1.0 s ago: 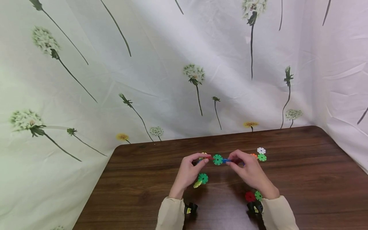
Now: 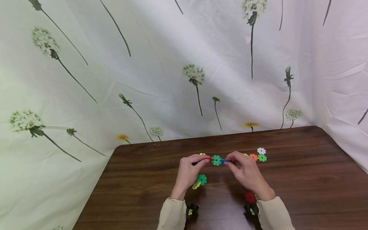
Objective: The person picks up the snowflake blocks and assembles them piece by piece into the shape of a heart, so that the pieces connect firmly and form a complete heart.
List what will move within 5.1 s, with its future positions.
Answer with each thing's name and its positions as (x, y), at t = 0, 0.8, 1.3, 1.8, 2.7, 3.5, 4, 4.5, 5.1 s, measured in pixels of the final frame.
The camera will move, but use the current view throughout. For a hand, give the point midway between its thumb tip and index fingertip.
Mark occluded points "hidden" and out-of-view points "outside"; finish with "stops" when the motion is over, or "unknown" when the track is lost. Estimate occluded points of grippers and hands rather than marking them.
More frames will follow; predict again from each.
light green snowflake block: (262, 158) (262, 158) (262, 158) (262, 158) (262, 159) (262, 166) (264, 167) (267, 165) (261, 155)
left hand: (202, 159) (201, 154) (199, 154) (196, 153) stops
right hand: (218, 163) (219, 160) (226, 157) (260, 150) (255, 161) (255, 167) (257, 167) (260, 164) (255, 154)

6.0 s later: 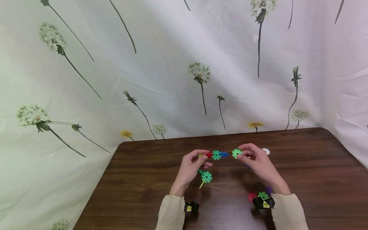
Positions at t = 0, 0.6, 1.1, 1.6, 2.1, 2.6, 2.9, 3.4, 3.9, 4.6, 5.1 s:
light green snowflake block: (237, 153) (233, 154) (232, 156) stops
right hand: (230, 153) (226, 154) (225, 155) (224, 154) (222, 155) (223, 157) (223, 157) (222, 154) (223, 154) (230, 151) (254, 148)

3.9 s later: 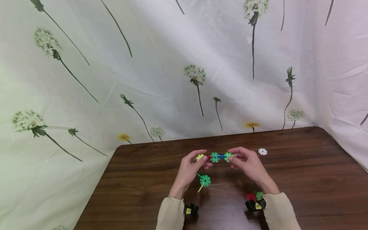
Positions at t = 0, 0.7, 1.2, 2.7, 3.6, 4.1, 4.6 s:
white snowflake block: (263, 151) (263, 151) hidden (263, 153) (264, 153) (254, 148) (246, 150)
right hand: (220, 155) (227, 152) (251, 148) (255, 153) (256, 151) (247, 147) (239, 149)

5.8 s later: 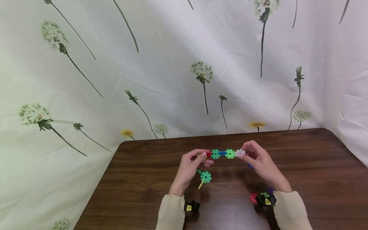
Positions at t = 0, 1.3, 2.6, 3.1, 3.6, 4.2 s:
right hand: (233, 153) (229, 155) (228, 155) (228, 156) (236, 154) (258, 147)

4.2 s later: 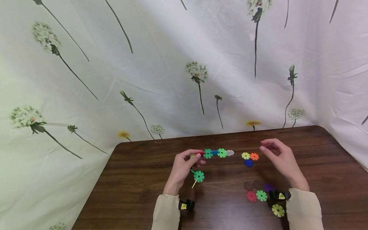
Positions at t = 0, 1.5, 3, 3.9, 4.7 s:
multicolored snowflake block assembly: (206, 153) (205, 153) (201, 150) (197, 146) (194, 145)
light green snowflake block: (222, 153) (221, 152) (216, 146) (210, 139) (206, 137)
white snowflake block: (230, 153) (229, 151) (223, 144) (216, 137) (211, 133)
purple snowflake block: (268, 188) (268, 189) (268, 174) (223, 166) (204, 180)
left hand: (194, 153) (193, 153) (189, 149) (185, 147) (182, 146)
right hand: (253, 145) (259, 183) (260, 173) (215, 166) (197, 179)

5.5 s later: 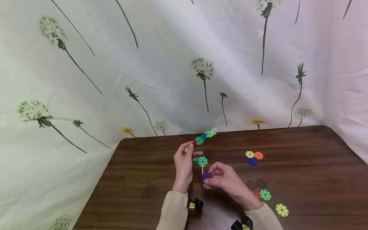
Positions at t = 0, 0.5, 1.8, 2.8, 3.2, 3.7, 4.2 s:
purple snowflake block: (206, 178) (205, 178) (209, 173) (208, 172) (210, 172) stops
right hand: (199, 177) (198, 178) (201, 171) (202, 170) (204, 169) (206, 169) (206, 168)

